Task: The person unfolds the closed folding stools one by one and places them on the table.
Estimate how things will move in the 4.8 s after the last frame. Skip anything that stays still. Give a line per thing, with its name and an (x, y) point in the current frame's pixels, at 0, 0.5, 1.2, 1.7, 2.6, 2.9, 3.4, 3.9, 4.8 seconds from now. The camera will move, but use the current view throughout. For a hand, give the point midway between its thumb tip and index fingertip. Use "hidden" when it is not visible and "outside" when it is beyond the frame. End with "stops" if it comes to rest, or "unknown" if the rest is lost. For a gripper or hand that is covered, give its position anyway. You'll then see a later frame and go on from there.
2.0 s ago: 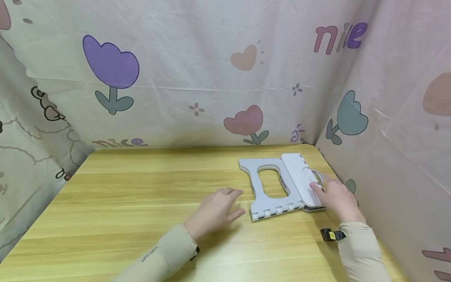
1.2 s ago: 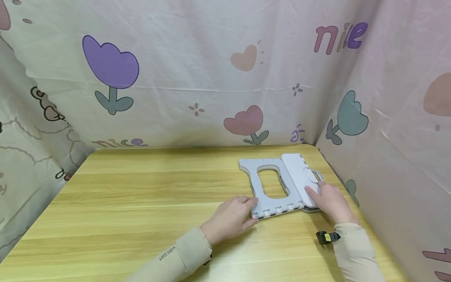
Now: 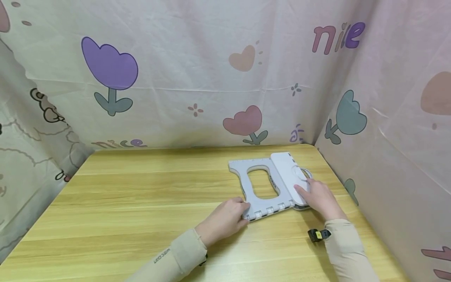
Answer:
white plastic folding stool: (273, 185) (267, 185) (255, 185) (244, 186) (231, 188) (227, 189) (225, 190) (224, 190) (225, 185)
left hand: (245, 218) (239, 220) (225, 222) (211, 224) (197, 227) (195, 228) (194, 223) (207, 221) (207, 220)
right hand: (300, 184) (294, 183) (280, 182) (269, 183) (256, 185) (253, 185) (251, 185) (254, 192) (256, 182)

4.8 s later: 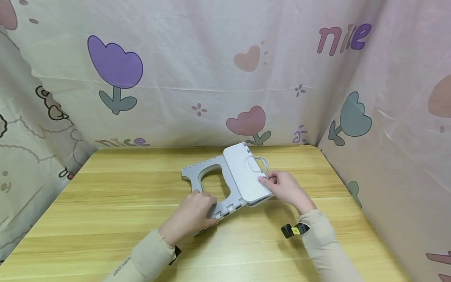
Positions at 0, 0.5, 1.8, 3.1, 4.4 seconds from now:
white plastic folding stool: (228, 185) (229, 178) (227, 170) (215, 170) (215, 169)
left hand: (210, 220) (212, 216) (210, 215) (209, 211) (203, 209)
right hand: (259, 182) (260, 174) (243, 175) (212, 204) (218, 205)

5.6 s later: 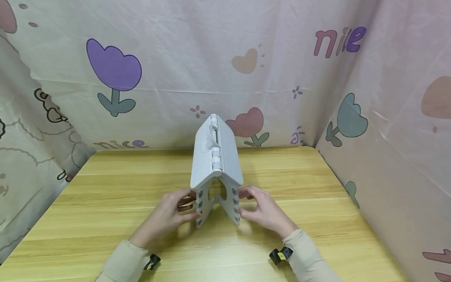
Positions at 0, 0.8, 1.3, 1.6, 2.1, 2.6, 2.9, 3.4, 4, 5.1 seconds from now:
left hand: (195, 209) (193, 210) (193, 210) (192, 210) (181, 186) (179, 157) (189, 149) (197, 146) (200, 146) (201, 149)
right hand: (232, 204) (237, 206) (234, 204) (235, 204) (247, 181) (248, 155) (238, 144) (225, 141) (221, 142) (221, 144)

